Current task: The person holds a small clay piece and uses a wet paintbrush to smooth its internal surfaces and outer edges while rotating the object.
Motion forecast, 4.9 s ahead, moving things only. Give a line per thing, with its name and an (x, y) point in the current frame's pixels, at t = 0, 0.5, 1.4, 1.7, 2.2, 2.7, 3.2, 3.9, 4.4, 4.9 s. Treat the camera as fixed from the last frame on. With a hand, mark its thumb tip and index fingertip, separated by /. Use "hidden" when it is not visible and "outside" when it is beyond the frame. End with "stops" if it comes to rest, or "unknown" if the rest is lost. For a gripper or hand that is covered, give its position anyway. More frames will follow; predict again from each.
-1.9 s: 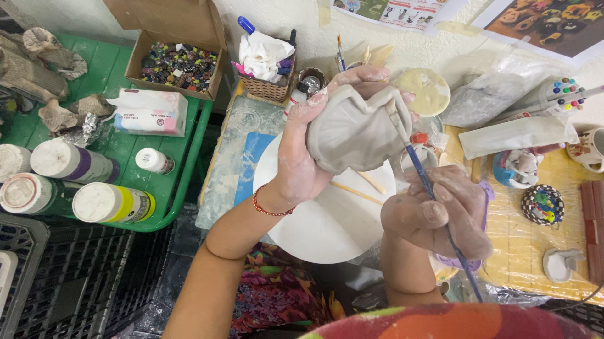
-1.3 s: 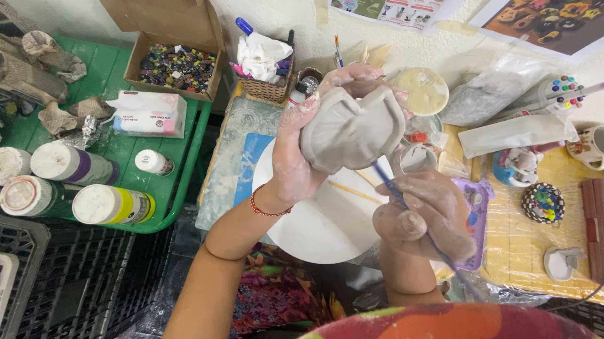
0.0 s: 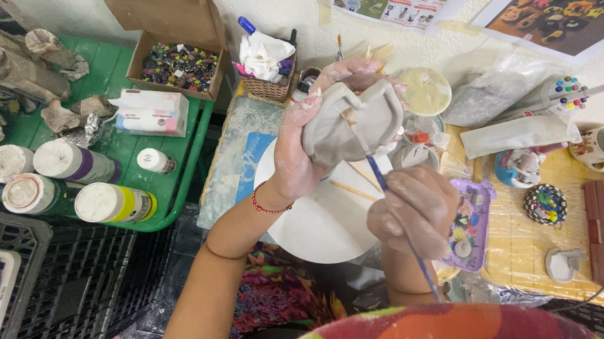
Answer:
gray clay dish: (353, 124) (344, 119) (350, 125) (355, 128) (352, 128) (349, 127) (345, 123) (336, 115) (351, 127) (342, 119)
blue-handled paintbrush: (391, 200) (387, 212) (400, 225) (400, 215) (432, 222) (399, 211) (434, 212) (391, 214) (409, 200) (417, 219)
left hand: (308, 95)/(367, 75) (305, 96)/(360, 73) (309, 105)/(365, 73) (316, 113)/(370, 83) (311, 111)/(369, 83) (296, 104)/(357, 77) (294, 100)/(353, 71) (286, 92)/(345, 67) (303, 100)/(368, 79) (296, 94)/(356, 74)
right hand: (394, 215)/(413, 201) (392, 221)/(394, 205) (415, 217)/(415, 208) (417, 216)/(417, 205) (464, 235)/(479, 220) (409, 214)/(423, 205) (454, 222)/(502, 221) (397, 222)/(412, 213) (419, 217)/(431, 205) (425, 226)/(442, 214)

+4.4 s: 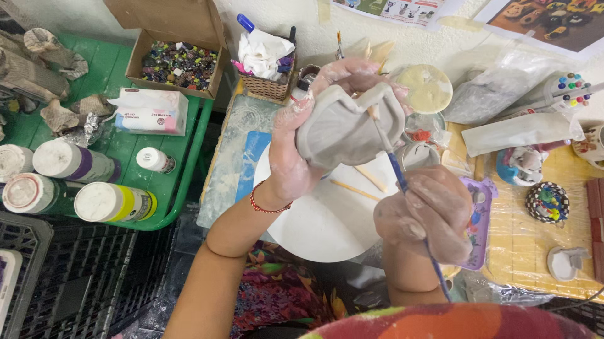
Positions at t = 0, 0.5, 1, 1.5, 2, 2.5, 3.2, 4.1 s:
gray clay dish: (350, 126) (341, 118) (349, 128) (338, 119) (342, 123) (339, 120) (332, 120) (326, 115)
blue-handled paintbrush: (409, 200) (417, 219) (422, 200) (421, 215) (417, 207) (432, 224) (420, 215) (402, 212)
left hand: (301, 98)/(367, 77) (293, 92)/(355, 71) (294, 102)/(355, 81) (286, 100)/(346, 75) (291, 104)/(351, 74) (289, 104)/(349, 71) (277, 106)/(338, 75) (268, 101)/(331, 65)
right hand: (419, 216)/(432, 205) (425, 226)/(442, 214) (424, 217)/(443, 195) (440, 205)/(451, 200) (426, 207)/(440, 198) (454, 218)/(463, 213) (436, 202)/(442, 198) (412, 220)/(422, 204)

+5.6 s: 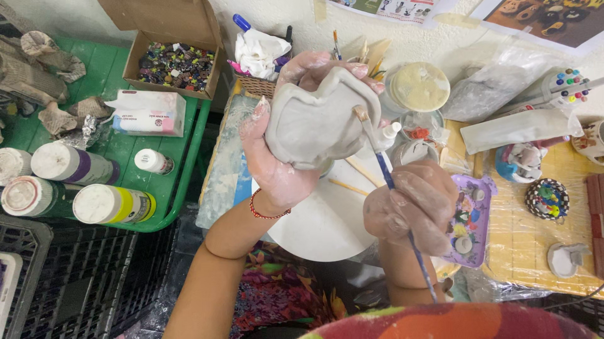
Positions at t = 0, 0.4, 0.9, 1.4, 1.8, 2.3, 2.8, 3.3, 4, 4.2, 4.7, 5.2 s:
gray clay dish: (322, 120) (308, 110) (317, 117) (318, 116) (316, 118) (321, 118) (331, 127) (354, 108) (312, 75) (308, 74) (315, 78) (297, 77)
blue-handled paintbrush: (397, 203) (389, 211) (414, 211) (400, 215) (425, 216) (430, 217) (473, 192) (504, 180) (473, 156) (376, 161) (350, 159) (361, 146)
left hand: (257, 108)/(320, 81) (242, 102)/(304, 70) (255, 107)/(317, 78) (258, 111)/(316, 81) (258, 114)/(316, 84) (265, 113)/(321, 82) (271, 116)/(343, 87) (309, 71)/(367, 59) (251, 58)/(290, 2) (239, 60)/(293, 5) (246, 61)/(296, 20) (237, 71)/(263, 24)
right hand: (398, 215)/(413, 203) (379, 204)/(390, 200) (421, 224)/(431, 206) (407, 219)/(416, 204) (437, 221)/(450, 205) (440, 226)/(490, 233) (488, 189)/(487, 174) (488, 166)/(544, 194) (459, 137)/(458, 148) (358, 160)/(368, 159) (336, 162)/(343, 156) (345, 152)/(353, 154)

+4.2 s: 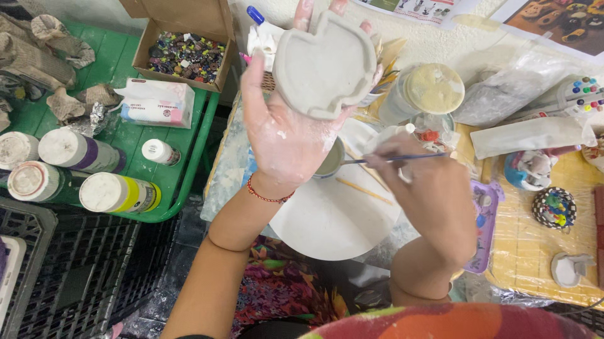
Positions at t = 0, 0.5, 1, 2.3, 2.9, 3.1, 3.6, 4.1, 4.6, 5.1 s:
gray clay dish: (325, 66) (331, 71) (313, 69) (302, 76) (302, 74) (300, 74) (306, 75) (308, 78) (319, 78) (329, 84)
blue-handled paintbrush: (389, 158) (361, 156) (373, 143) (391, 188) (386, 192) (426, 188) (433, 163) (446, 154) (454, 168) (412, 203)
left hand: (256, 49)/outside (262, 51)/(314, 10) (252, 61)/(280, 13) (250, 79)/(261, 24) (248, 80)/(259, 26) (245, 78)/(257, 23) (246, 74)/(266, 22) (247, 73)/(269, 20) (259, 63)/(296, 19) (271, 63)/(321, 20)
right hand: (370, 157)/(380, 156) (347, 158)/(355, 152) (357, 148)/(365, 150) (396, 191)/(407, 178) (389, 196)/(404, 182) (433, 183)/(445, 177) (447, 157)/(481, 148) (454, 150)/(494, 139) (459, 161)/(457, 152) (434, 217)/(470, 207)

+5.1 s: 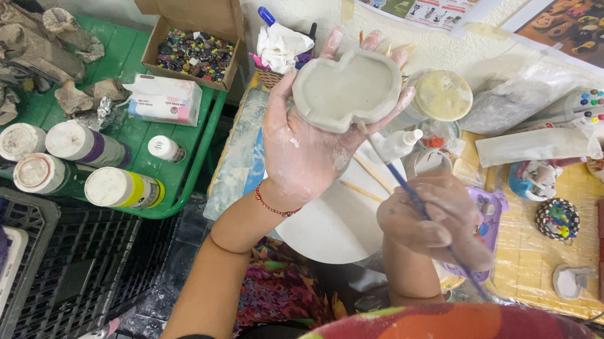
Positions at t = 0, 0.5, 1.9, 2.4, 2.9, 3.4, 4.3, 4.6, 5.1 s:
gray clay dish: (346, 89) (340, 84) (337, 83) stops
blue-handled paintbrush: (423, 210) (445, 211) (421, 209) (431, 221) (402, 206) (408, 216) (426, 213) (422, 209) (433, 214)
left hand: (291, 66)/(342, 26) (287, 63)/(330, 16) (280, 66)/(323, 17) (279, 60)/(329, 16) (278, 61)/(326, 14) (278, 63)/(325, 17) (276, 66)/(320, 18) (271, 67)/(314, 17) (277, 68)/(321, 20)
right hand: (445, 225)/(482, 217) (465, 221)/(456, 198) (444, 219)/(495, 229) (449, 225)/(452, 203) (408, 208)/(436, 201) (412, 202)/(437, 202) (443, 215)/(475, 210) (431, 202)/(490, 217) (463, 225)/(505, 226)

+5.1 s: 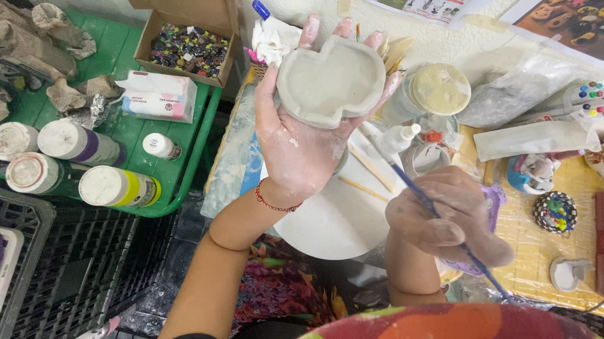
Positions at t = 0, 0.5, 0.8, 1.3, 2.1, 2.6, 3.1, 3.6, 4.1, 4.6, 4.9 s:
gray clay dish: (331, 81) (332, 80) (329, 79) (330, 81) (335, 85) (337, 87) (338, 86) (341, 88) (341, 87) (338, 87) (335, 84)
blue-handled paintbrush: (432, 211) (428, 206) (450, 203) (427, 206) (408, 217) (428, 217) (417, 226) (445, 213) (433, 211) (423, 209) (443, 210)
left hand: (271, 63)/(316, 14) (269, 64)/(311, 9) (267, 63)/(310, 7) (268, 66)/(311, 10) (274, 62)/(321, 10) (277, 62)/(327, 11) (278, 62)/(328, 12) (278, 62)/(331, 13) (280, 67)/(328, 13) (274, 72)/(317, 16) (274, 65)/(319, 11)
right hand: (462, 222)/(505, 223) (431, 197)/(447, 176) (467, 206)/(472, 204) (437, 200)/(464, 189) (416, 217)/(444, 209) (455, 225)/(512, 232) (431, 227)/(479, 222) (461, 206)/(491, 192) (446, 207)/(480, 199) (433, 209)/(468, 210) (455, 207)/(510, 218)

